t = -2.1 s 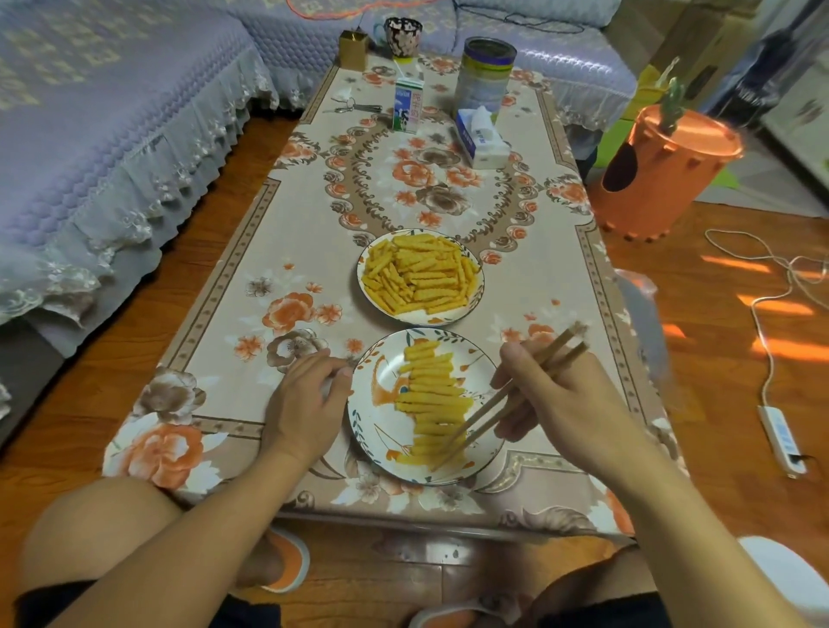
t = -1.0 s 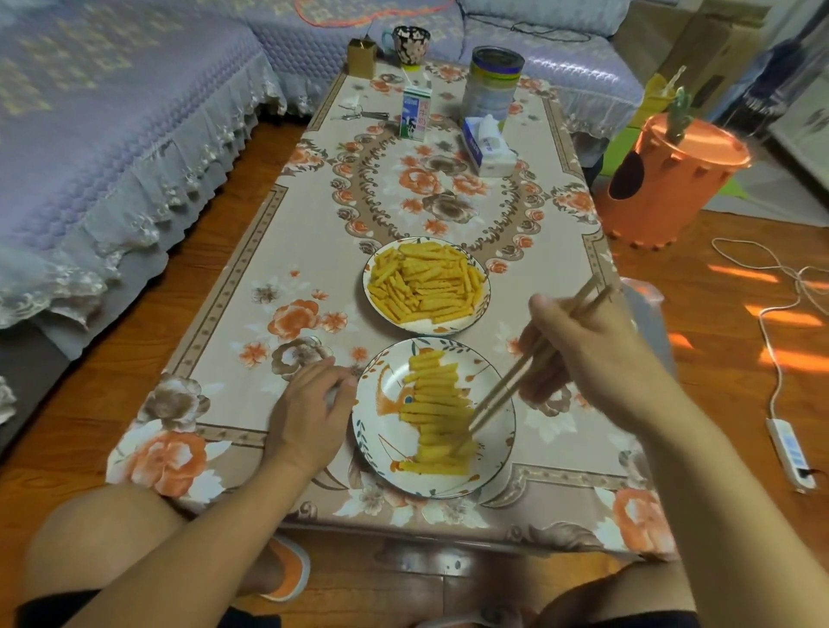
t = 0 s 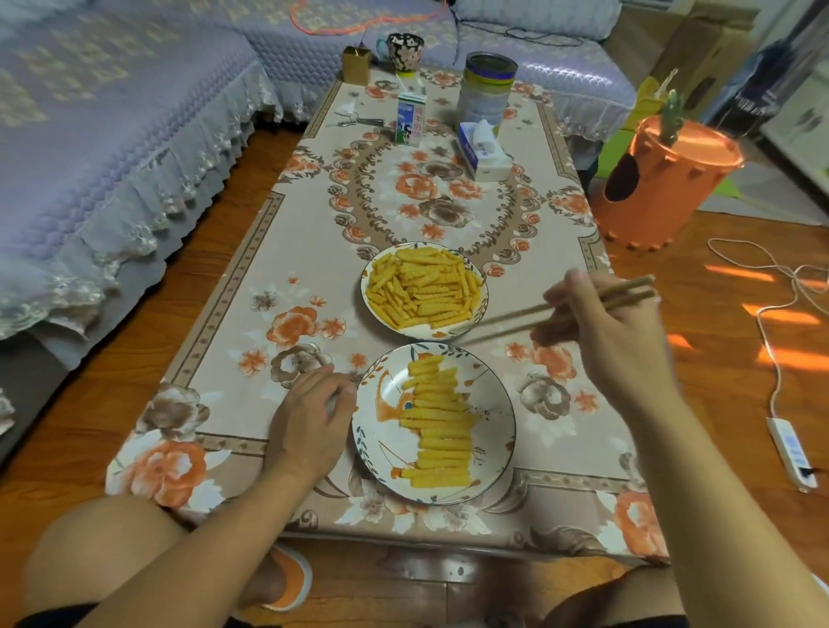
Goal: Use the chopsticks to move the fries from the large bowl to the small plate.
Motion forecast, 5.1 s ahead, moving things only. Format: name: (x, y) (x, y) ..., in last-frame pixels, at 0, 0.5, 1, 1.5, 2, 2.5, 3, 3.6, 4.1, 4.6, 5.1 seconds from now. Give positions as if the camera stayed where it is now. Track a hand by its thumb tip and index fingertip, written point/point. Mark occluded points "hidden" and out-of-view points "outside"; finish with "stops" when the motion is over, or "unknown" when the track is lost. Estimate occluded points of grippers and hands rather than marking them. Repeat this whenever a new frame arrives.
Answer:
wooden chopsticks: (551, 312) (523, 288) (551, 440) (549, 450) (560, 347) (507, 294) (546, 310) (540, 397) (561, 319) (505, 284) (543, 287)
yellow crinkle-cut fry: hidden (445, 307) (440, 474) (436, 483) (439, 482) hidden hidden hidden hidden hidden hidden
yellow crinkle-cut fry: hidden hidden hidden hidden hidden (451, 326) (451, 395) (441, 474) (439, 473) hidden hidden
right hand: (572, 273)/(546, 301) (547, 249)/(524, 275) (560, 381)/(540, 429) (559, 400)/(542, 436) (584, 310)/(559, 334) (516, 249)/(504, 276) (556, 241)/(536, 297) (540, 332)/(535, 379) (576, 276)/(553, 309) (513, 242)/(500, 269) (561, 242)/(534, 277)

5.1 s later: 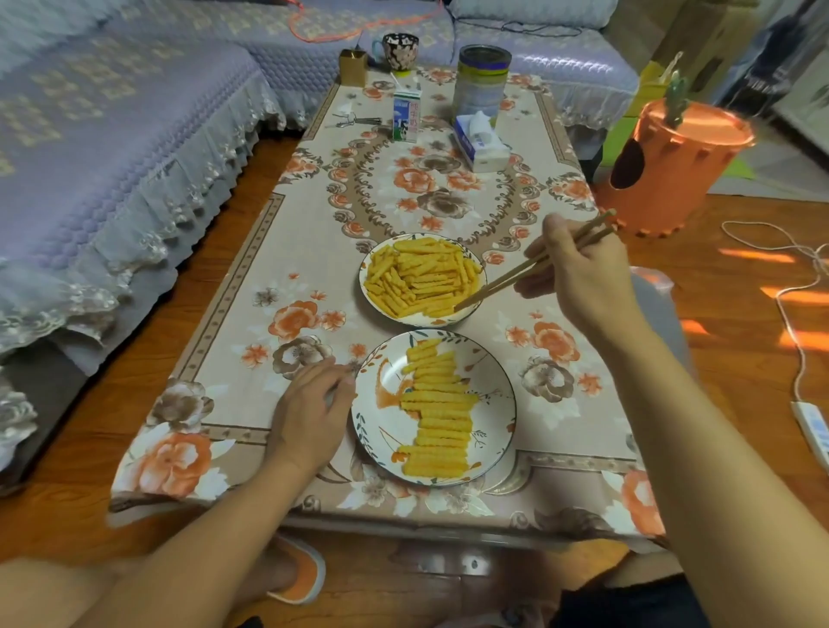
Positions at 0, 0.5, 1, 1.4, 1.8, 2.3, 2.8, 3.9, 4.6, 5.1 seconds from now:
wooden chopsticks: (534, 264) (496, 283) (514, 276) (507, 274) (556, 332) (520, 274) (491, 274) (499, 275) (520, 253) (502, 315)
yellow crinkle-cut fry: (442, 312) (442, 317) (440, 320) (439, 320) (471, 376) (462, 377) (462, 377) (462, 377) (462, 377) hidden
yellow crinkle-cut fry: hidden hidden hidden hidden hidden (433, 314) (434, 318) (472, 383) stops
long yellow crinkle-cut fry: hidden hidden hidden hidden hidden hidden hidden (431, 309) (447, 322) (431, 367)
right hand: (548, 216)/(525, 255) (499, 240)/(486, 272) (523, 232)/(508, 264) (518, 226)/(503, 263) (578, 275)/(552, 315) (532, 229)/(511, 262) (493, 228)/(484, 263) (510, 229)/(491, 263) (526, 196)/(508, 246) (502, 266)/(493, 304)

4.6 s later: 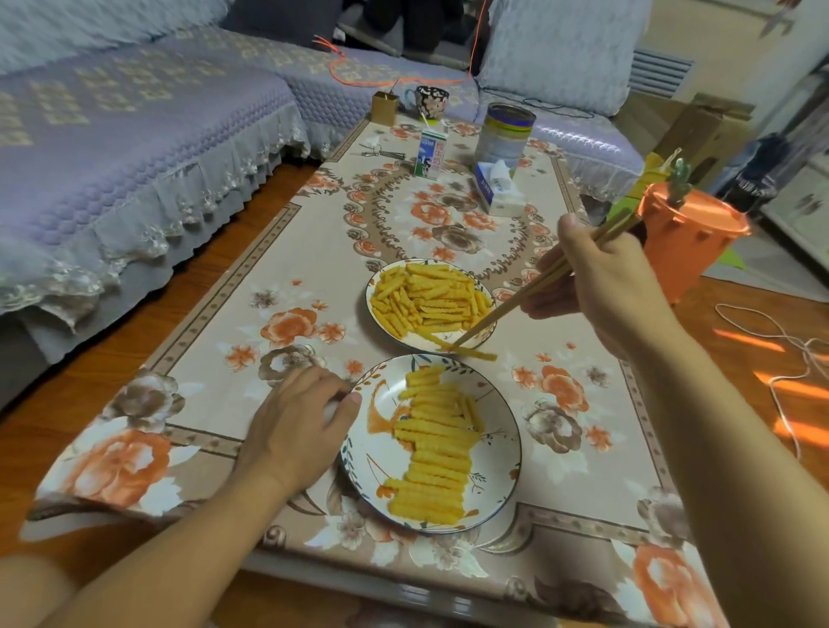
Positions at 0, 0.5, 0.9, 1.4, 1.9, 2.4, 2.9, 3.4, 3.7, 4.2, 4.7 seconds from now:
wooden chopsticks: (548, 278) (525, 340) (509, 345) (529, 331) (512, 299) (513, 298) (501, 294) (475, 307) (475, 328) (486, 337) (470, 288)
long yellow crinkle-cut fry: (456, 347) (433, 394) (433, 393) (442, 381) (440, 389) stops
yellow crinkle-cut fry: hidden hidden hidden hidden (432, 328) (434, 334) (435, 333) (382, 378) (386, 393) (396, 397) (388, 398)
left hand: (353, 392)/(350, 393) (352, 394)/(349, 395) (351, 392)/(350, 394) (352, 393)/(349, 396) (351, 391)/(348, 396) (352, 392)/(349, 396) (350, 391)/(349, 397) (341, 379)/(343, 398) (343, 383)/(344, 399) (345, 382)/(344, 402) (358, 376)/(354, 378)
right hand: (562, 219)/(536, 270) (532, 286)/(515, 327) (532, 281)/(510, 320) (541, 280)/(519, 320) (528, 254)/(508, 287) (528, 246)/(509, 287) (510, 248)/(495, 281) (487, 249)/(466, 296) (474, 279)/(468, 312) (503, 282)/(481, 324) (484, 250)/(463, 277)

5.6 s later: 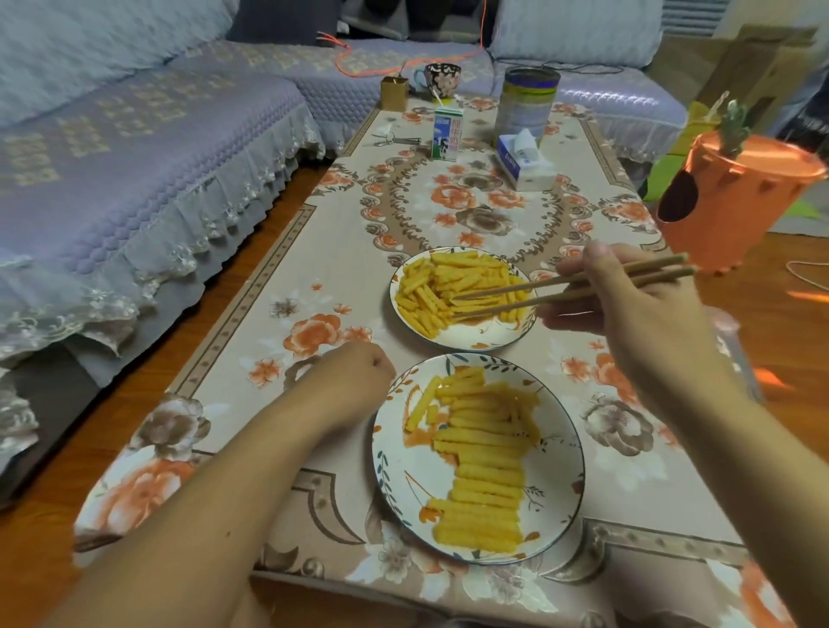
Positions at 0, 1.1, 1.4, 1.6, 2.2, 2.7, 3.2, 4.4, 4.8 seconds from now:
wooden chopsticks: (573, 287) (578, 310) (522, 327) (573, 292) (514, 280) (520, 335) (574, 289) (651, 310) (589, 297)
yellow crinkle-cut fry: (469, 315) (447, 377) (410, 407) stops
yellow crinkle-cut fry: hidden hidden hidden hidden (447, 302) (404, 408) stops
yellow crinkle-cut fry: hidden hidden hidden hidden hidden hidden (469, 321) (482, 328) (489, 325)
left hand: (377, 369)/(381, 389) (371, 364)/(383, 381) (374, 362)/(379, 383) (371, 364)/(385, 382) (372, 364)/(383, 383) (362, 366)/(386, 372) (372, 365)/(398, 375) (370, 330)/(382, 346) (381, 341)/(391, 358)
right hand: (593, 242)/(558, 272) (623, 232)/(578, 290) (541, 267)/(515, 308) (594, 242)/(558, 277) (532, 239)/(506, 271) (542, 270)/(516, 323) (601, 242)/(569, 274) (668, 243)/(634, 291) (603, 250)/(574, 283)

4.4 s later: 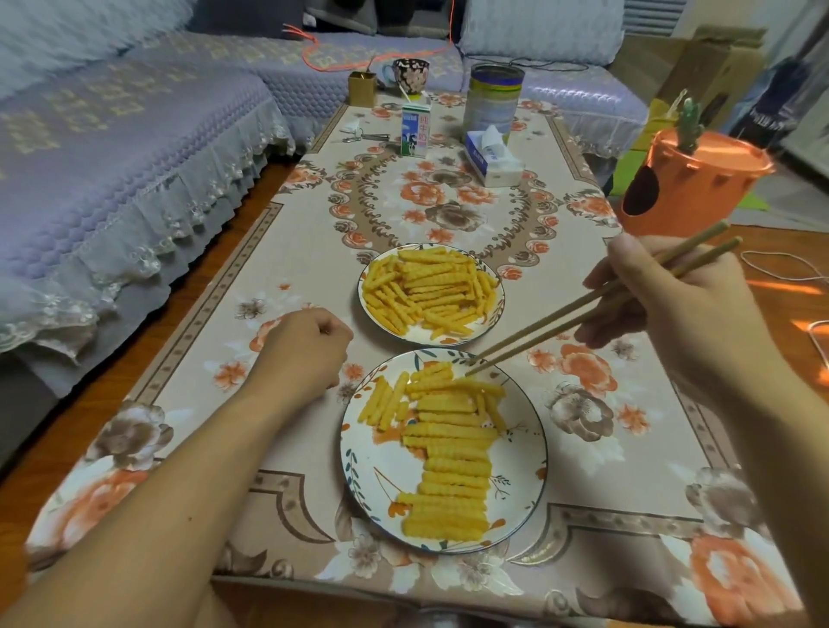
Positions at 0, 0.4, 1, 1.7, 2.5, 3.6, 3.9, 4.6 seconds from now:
wooden chopsticks: (601, 302) (546, 291) (571, 320) (547, 293) (585, 266) (580, 275) (564, 308) (536, 288)
yellow crinkle-cut fry: (448, 324) (455, 320) (441, 390) (447, 395) (447, 395) (447, 395) (447, 395) hidden
yellow crinkle-cut fry: hidden hidden (453, 326) (457, 326) (462, 321) (454, 319) (441, 368) (436, 367)
left hand: (337, 329)/(349, 344) (348, 340)/(359, 356) (353, 338)/(370, 344) (355, 342)/(369, 355) (354, 312)/(362, 351) (365, 389)/(371, 417) (355, 396)/(371, 417) (326, 404)/(360, 417)
right hand: (615, 238)/(585, 283) (558, 245)/(533, 278) (580, 254)/(554, 307) (566, 244)/(540, 278) (617, 201)/(582, 253) (614, 214)/(574, 264) (589, 247)/(555, 295) (550, 247)/(524, 278)

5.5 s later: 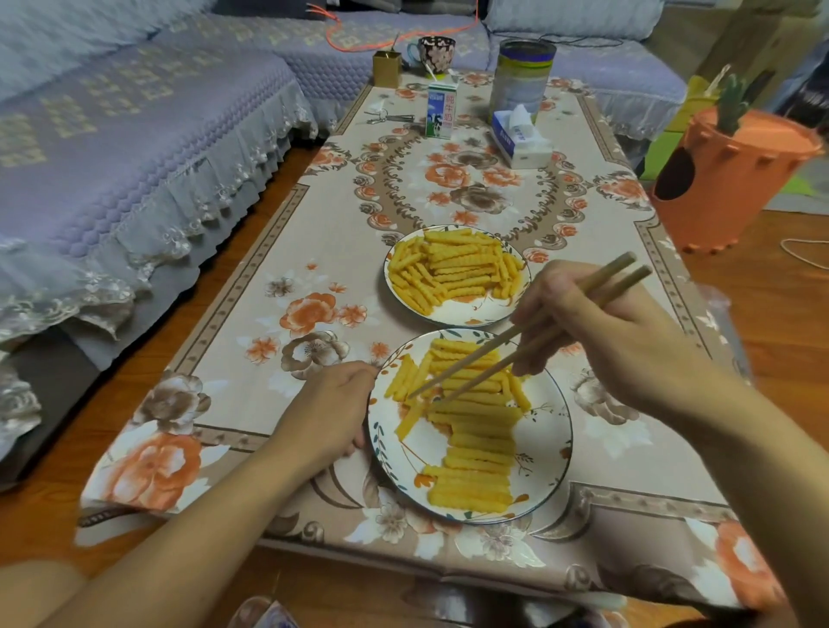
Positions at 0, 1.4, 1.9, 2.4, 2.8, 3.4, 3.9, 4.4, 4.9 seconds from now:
wooden chopsticks: (531, 333) (534, 271) (594, 272) (586, 259) (517, 346) (507, 357) (518, 274) (507, 275) (548, 282)
long yellow crinkle-cut fry: hidden (462, 293) (477, 307) (462, 312) (401, 433) (416, 436) stops
yellow crinkle-cut fry: hidden hidden hidden hidden hidden hidden hidden (440, 291) (416, 357)
right hand: (545, 273)/(517, 320) (562, 228)/(529, 261) (617, 222)/(585, 255) (627, 195)/(579, 249) (534, 270)/(506, 333) (515, 291)/(496, 343) (540, 235)/(512, 261) (526, 236)/(499, 263) (595, 196)/(550, 256)

